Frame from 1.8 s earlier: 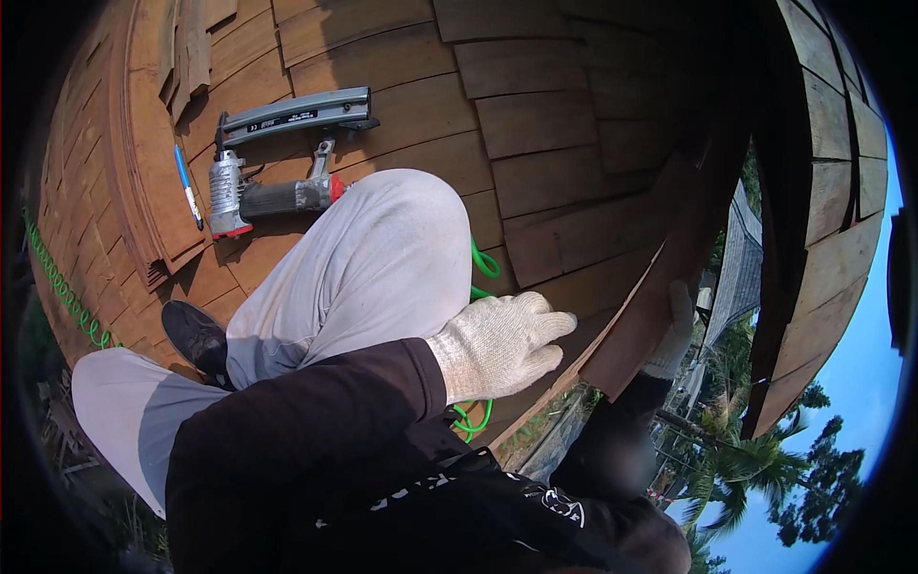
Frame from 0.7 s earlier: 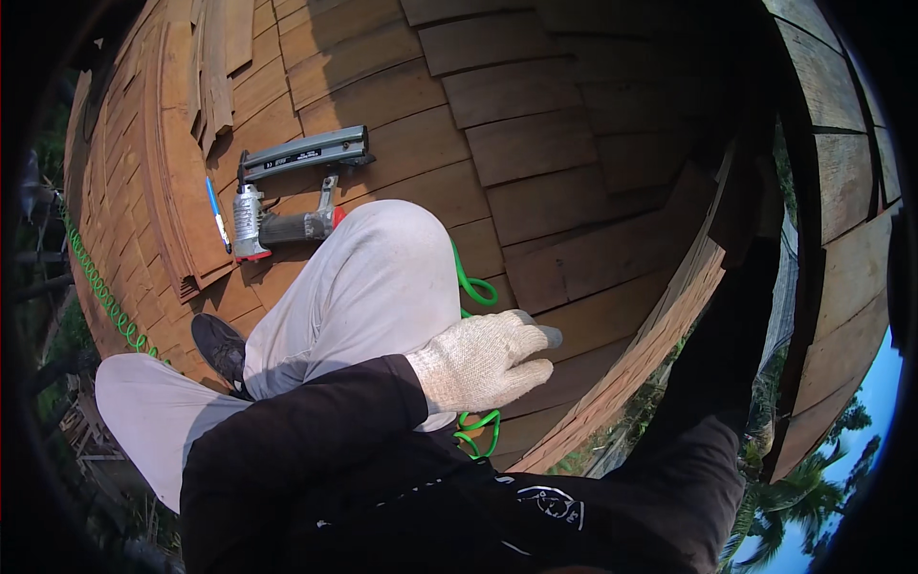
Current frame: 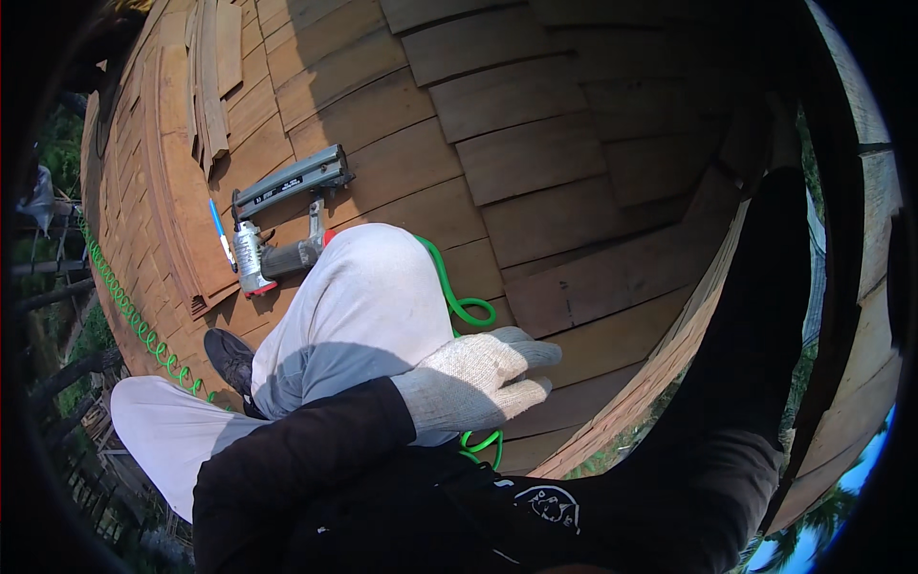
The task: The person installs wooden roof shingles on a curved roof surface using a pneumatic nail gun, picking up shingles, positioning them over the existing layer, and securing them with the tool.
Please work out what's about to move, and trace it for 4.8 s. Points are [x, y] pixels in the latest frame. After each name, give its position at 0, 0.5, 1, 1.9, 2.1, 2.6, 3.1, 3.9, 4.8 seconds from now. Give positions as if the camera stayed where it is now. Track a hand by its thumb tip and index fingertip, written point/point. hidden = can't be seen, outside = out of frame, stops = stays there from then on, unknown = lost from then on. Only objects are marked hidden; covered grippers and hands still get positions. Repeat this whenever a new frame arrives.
long reddish-brown wooden shingles: [746, 129] [739, 142] [728, 140] [726, 131] [723, 133] [734, 142] [737, 109] [738, 102] [740, 109]
left hand: [545, 390]/[546, 351] [546, 396]/[546, 358] [538, 399]/[545, 358] [537, 412]/[545, 369] [541, 412]/[540, 374] [548, 418]/[552, 380] [516, 457]/[543, 418] [517, 457]/[549, 419] [521, 442]/[545, 408]
right hand: [768, 86]/[767, 80] [756, 97]/[767, 89] [751, 88]/[768, 85] [735, 94]/[758, 87] [738, 97]/[760, 87] [752, 115]/[762, 110] [738, 109]/[759, 99] [735, 103]/[764, 88] [748, 107]/[750, 99]

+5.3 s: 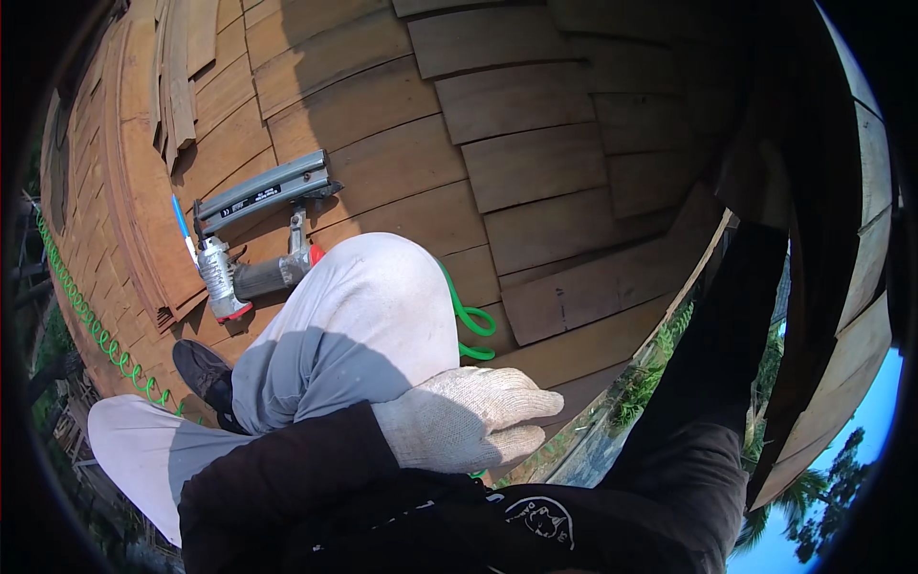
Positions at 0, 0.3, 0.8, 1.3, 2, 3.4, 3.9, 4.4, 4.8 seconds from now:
long reddish-brown wooden shingles: [749, 143] [734, 194] [650, 203] [602, 153] [612, 142] [610, 146] [600, 146] [611, 150] [619, 146]
left hand: [531, 440]/[553, 401] [530, 450]/[551, 412] [555, 385]/[527, 291] [587, 339]/[510, 221] [591, 346]/[512, 238] [587, 347]/[515, 236] [591, 350]/[512, 233] [603, 368]/[531, 229] [586, 347]/[511, 233]
right hand: [758, 154]/[738, 135] [737, 221]/[728, 204] [633, 285]/[661, 248] [709, 159]/[716, 154] [746, 80]/[754, 83] [743, 108]/[752, 109] [721, 84]/[745, 81] [718, 109]/[740, 101] [711, 101]/[717, 85]

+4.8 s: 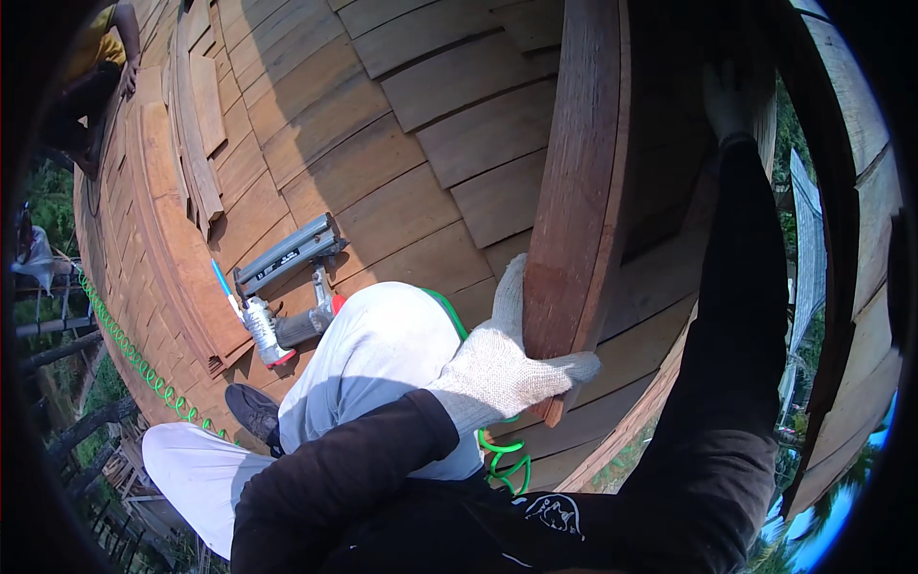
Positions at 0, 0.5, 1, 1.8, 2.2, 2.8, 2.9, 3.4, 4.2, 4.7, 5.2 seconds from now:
long reddish-brown wooden shingles: [585, 155] [597, 154] [603, 159] [637, 255] [651, 228] [653, 197] [645, 199] [684, 172] [697, 90] [684, 166] [738, 141]
left hand: [584, 361]/[504, 262] [594, 359]/[517, 257] [572, 365]/[536, 261] [528, 470]/[537, 379] [556, 431]/[551, 338] [558, 440]/[561, 353] [556, 444]/[562, 359] [551, 455]/[562, 376] [549, 450]/[559, 374] [544, 445]/[551, 373] [543, 437]/[547, 375]
right hand: [690, 75]/[692, 56] [728, 91]/[733, 84] [583, 170]/[611, 144] [630, 333]/[666, 270] [668, 229]/[681, 198] [673, 180]/[677, 157] [660, 233]/[679, 199] [691, 155]/[691, 137] [704, 34]/[702, 26] [693, 158]/[710, 134] [757, 89]/[758, 75]

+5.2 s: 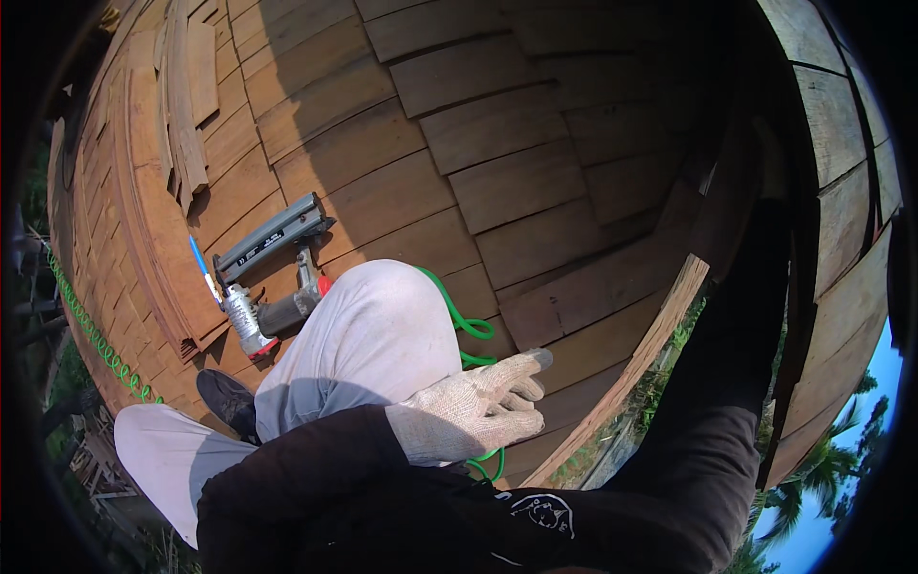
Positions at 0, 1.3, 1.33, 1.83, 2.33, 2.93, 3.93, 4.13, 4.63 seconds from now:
long reddish-brown wooden shingles: [734, 165] [724, 133] [720, 128] [714, 136] [721, 128] [740, 133] [735, 132] [735, 134] [730, 128]
left hand: [534, 426]/[538, 367] [535, 402]/[531, 350] [534, 401]/[529, 349] [533, 408]/[533, 351] [476, 336]/[435, 185] [436, 139]/[418, 44] [428, 100]/[419, 25] [427, 91]/[420, 20] [431, 70]/[428, 7]
right hand: [760, 119]/[762, 106] [751, 85]/[747, 78] [745, 79]/[745, 74] [738, 78]/[747, 69] [708, 95]/[749, 91] [715, 107]/[752, 106] [715, 96]/[751, 107] [715, 93]/[755, 110] [715, 56]/[731, 47]

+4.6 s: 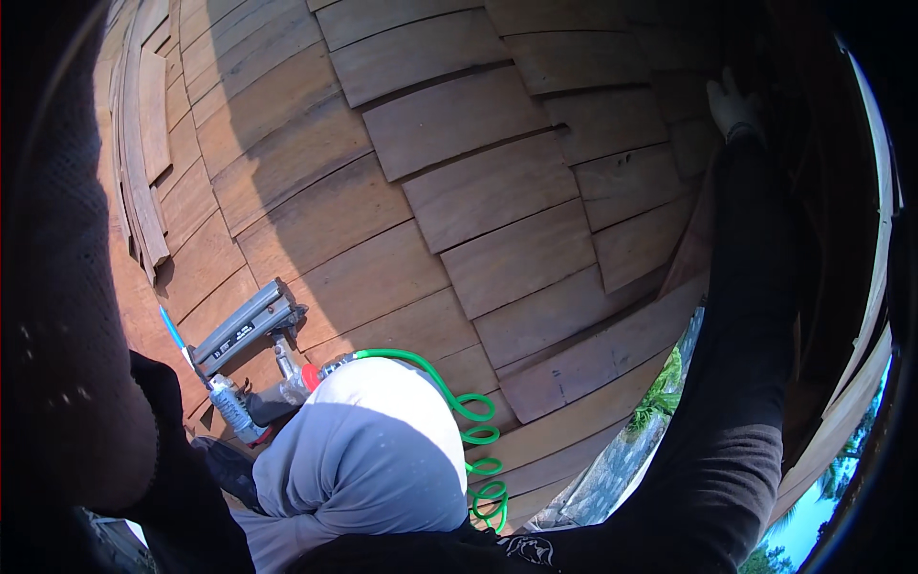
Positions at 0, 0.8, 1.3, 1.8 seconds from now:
long reddish-brown wooden shingles: [721, 151] [707, 147] [695, 205] [683, 202]
right hand: [709, 76]/[725, 64] [698, 106]/[731, 86] [699, 184]/[721, 172] [684, 208]/[706, 184]

